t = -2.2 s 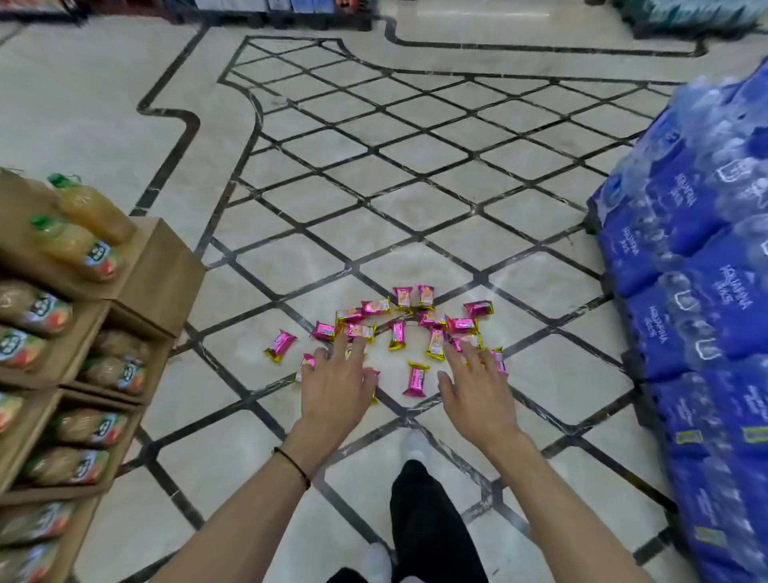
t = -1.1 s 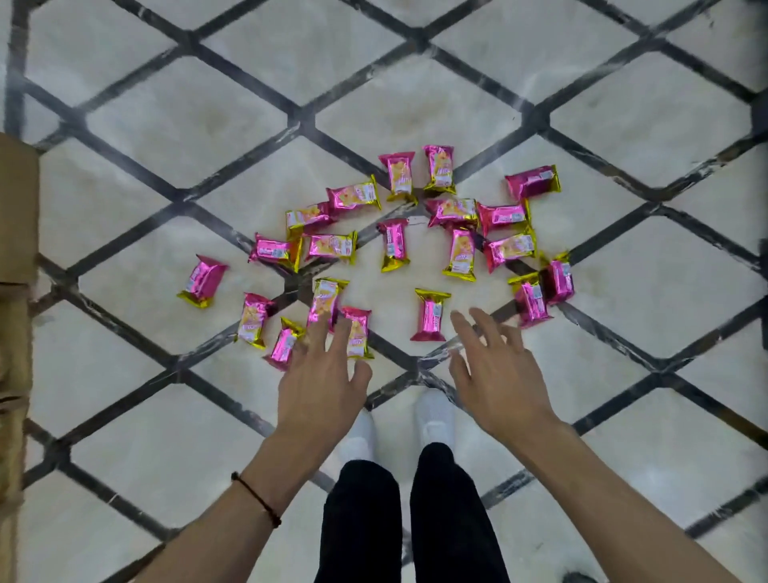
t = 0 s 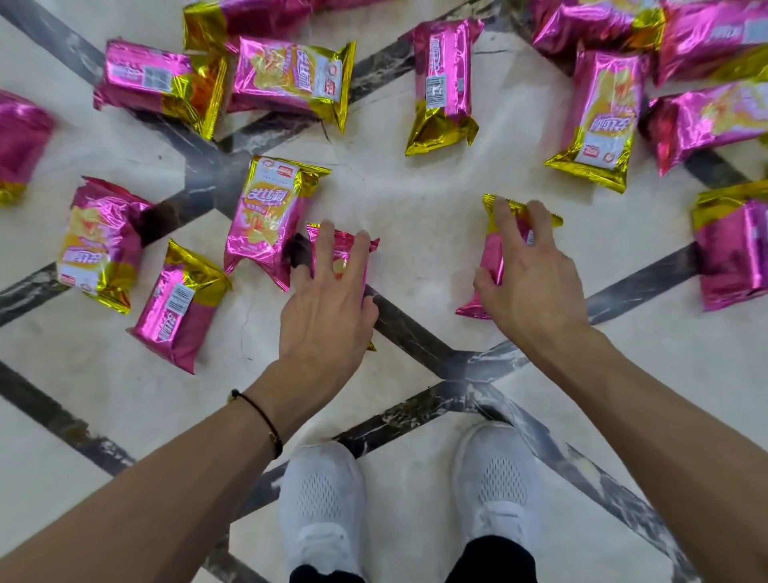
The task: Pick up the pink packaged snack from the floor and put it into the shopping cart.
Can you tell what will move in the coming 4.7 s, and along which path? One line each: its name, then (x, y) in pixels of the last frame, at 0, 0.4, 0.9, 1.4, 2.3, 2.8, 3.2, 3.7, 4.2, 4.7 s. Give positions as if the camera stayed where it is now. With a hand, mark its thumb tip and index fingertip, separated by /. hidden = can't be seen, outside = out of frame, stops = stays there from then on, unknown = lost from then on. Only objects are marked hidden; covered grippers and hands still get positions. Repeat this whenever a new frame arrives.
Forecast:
pink and gold snack packet: (342, 274) (321, 267) hidden hidden hidden hidden hidden hidden hidden hidden
pink and gold snack packet: (504, 258) (554, 273) hidden hidden hidden hidden hidden hidden hidden hidden
left hand: (366, 293)/(358, 231) (344, 293)/(339, 187) unknown
right hand: (485, 272)/(501, 202) (534, 302)/(543, 179) unknown

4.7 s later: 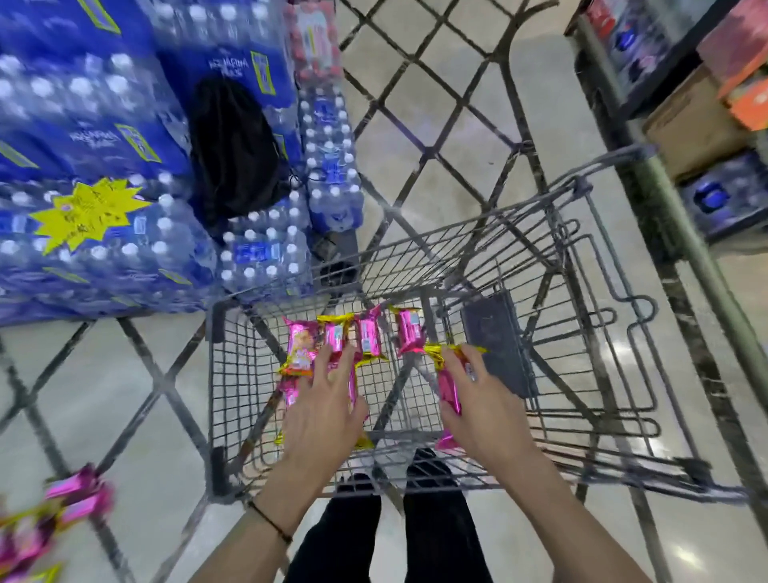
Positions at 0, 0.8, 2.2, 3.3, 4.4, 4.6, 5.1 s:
pink and gold snack packet: (344, 391) (324, 378) hidden hidden hidden hidden hidden
pink and gold snack packet: (452, 394) (395, 385) (384, 397) hidden hidden hidden hidden
left hand: (364, 391)/(349, 342) (342, 389)/(330, 360) (301, 371)/(287, 342) outside unknown
right hand: (442, 401)/(446, 350) (391, 390)/(387, 358) (402, 367)/(413, 318) outside outside outside outside

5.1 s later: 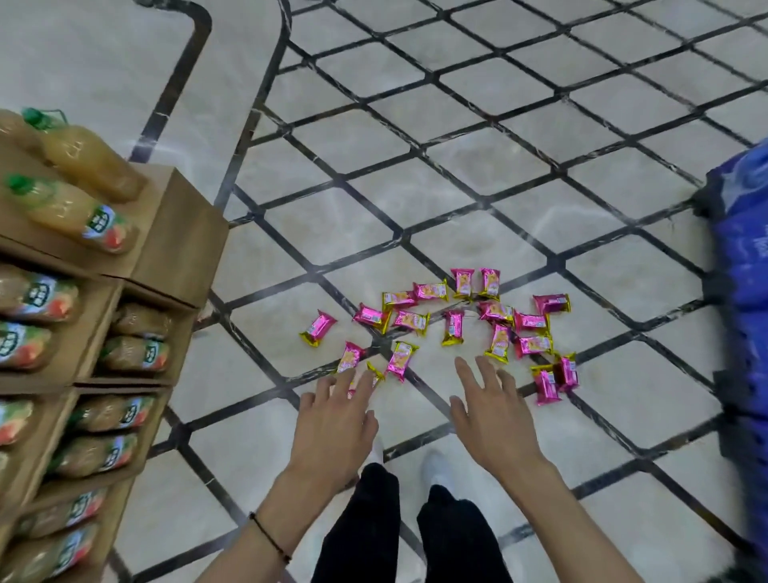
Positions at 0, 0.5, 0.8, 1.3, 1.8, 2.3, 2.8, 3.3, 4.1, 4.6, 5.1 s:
pink and gold snack packet: (366, 380) (366, 380) (366, 380) (369, 377) (367, 374) (350, 343) (322, 263) (339, 201) outside hidden hidden
pink and gold snack packet: (400, 359) (400, 359) (400, 359) (401, 360) (408, 361) (416, 350) (450, 281) (584, 243) hidden hidden hidden
left hand: (366, 423)/(365, 385) (365, 370)/(366, 349) (367, 386)/(370, 370) (375, 392)/(373, 369) (370, 385)/(371, 366) (359, 357)/(355, 330) (346, 272)/(326, 226) (375, 218)/(338, 134) outside unknown
right hand: (456, 402)/(461, 363) (410, 376)/(411, 354) (401, 371)/(402, 353) (389, 352)/(394, 337) (399, 362)/(401, 347) (404, 349)/(406, 327) (431, 267)/(443, 230) (565, 235)/(599, 171) unknown

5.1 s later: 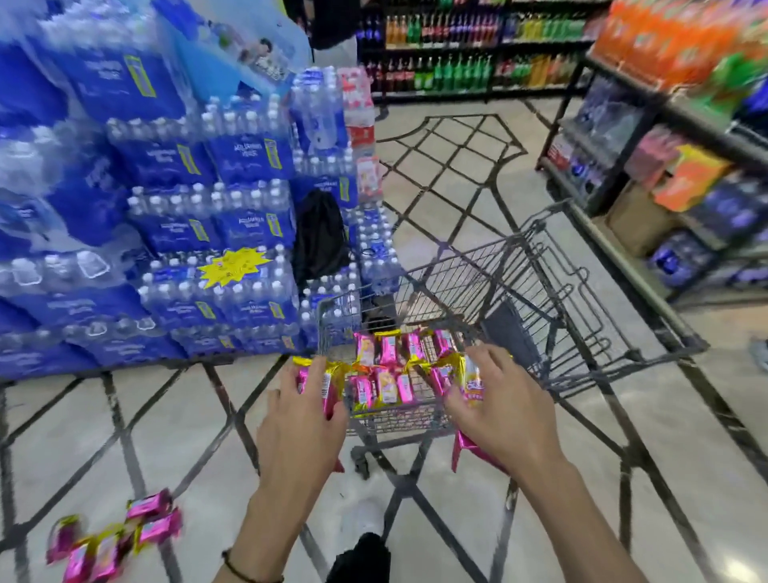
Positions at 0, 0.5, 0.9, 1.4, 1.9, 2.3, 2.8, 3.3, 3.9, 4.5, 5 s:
pink and gold snack packet: (322, 394) (383, 314) (402, 325) (418, 352) (416, 374) (419, 368) (421, 371) (421, 371) hidden hidden hidden
pink and gold snack packet: (473, 399) (478, 331) (478, 323) (467, 360) (457, 377) (458, 372) (460, 375) (460, 375) hidden hidden hidden
left hand: (339, 402)/(320, 359) (400, 318)/(388, 290) (419, 321)/(403, 302) (430, 348)/(415, 336) (431, 369)/(413, 356) (434, 364)/(416, 352) (430, 343)/(417, 330) (412, 270)/(399, 264) (357, 319)/(331, 313) outside outside
right hand: (452, 383)/(466, 353) (461, 315)/(471, 301) (467, 311)/(466, 299) (457, 353)/(455, 339) (446, 372)/(448, 358) (450, 367)/(450, 352) (459, 333)/(456, 324) (457, 262)/(452, 252) (393, 280)/(377, 259) (302, 507)/(260, 496) outside

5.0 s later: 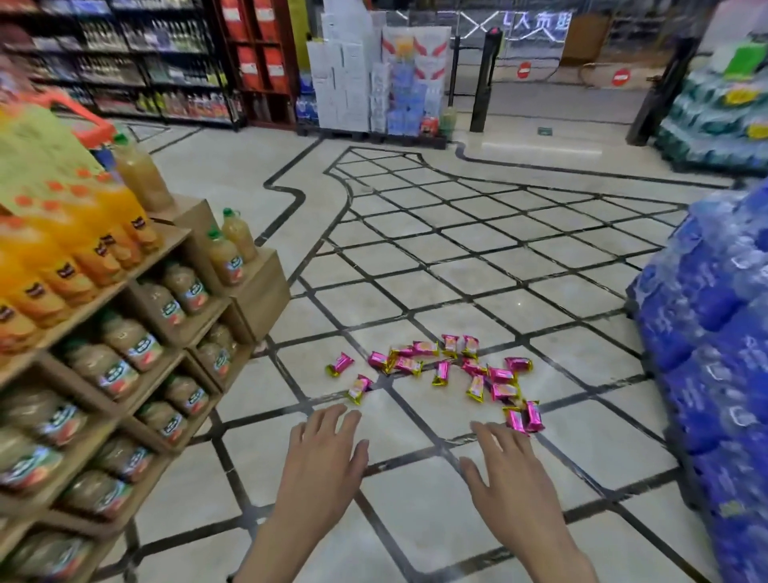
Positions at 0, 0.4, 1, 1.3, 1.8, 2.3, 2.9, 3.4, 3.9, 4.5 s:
pink and gold snack packet: (341, 364) (341, 364) (341, 364) (341, 364) (341, 364) (341, 364) (344, 362) (343, 363) (341, 330) (349, 251)
pink and gold snack packet: (360, 387) (360, 387) (360, 387) (360, 387) (360, 387) (360, 387) (360, 385) (362, 386) (369, 345) (382, 261)
left hand: (363, 449)/(356, 424) (343, 370)/(341, 354) (323, 289)/(323, 279) (312, 275)/(315, 266) (312, 268)/(317, 264) (321, 325)/(326, 321) (344, 367)/(349, 353) (343, 367)/(349, 355) (343, 331)/(351, 318) (351, 251)/(361, 234)
right hand: (465, 451)/(472, 414) (416, 371)/(421, 351) (370, 277)/(374, 270) (352, 265)/(360, 262) (340, 275)/(350, 275) (350, 339)/(358, 335) (349, 380)/(363, 372) (354, 381)/(364, 373) (362, 339)/(373, 330) (374, 252)/(391, 241)

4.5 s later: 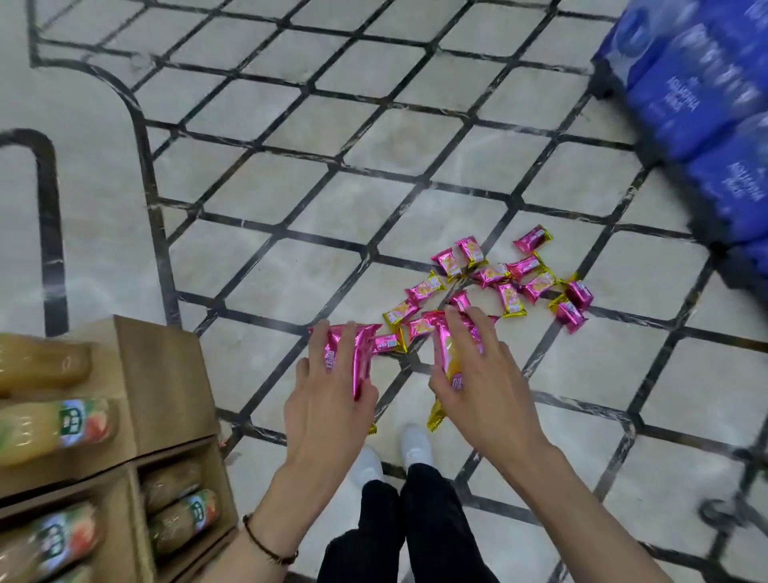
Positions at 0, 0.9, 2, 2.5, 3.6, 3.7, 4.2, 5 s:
pink and gold snack packet: (349, 367) (481, 437) hidden hidden outside outside outside outside
pink and gold snack packet: (456, 361) outside hidden hidden outside outside outside outside
left hand: (369, 381)/(357, 322) (506, 464)/(530, 325) unknown
right hand: (434, 360)/(448, 304) (709, 580)/outside unknown

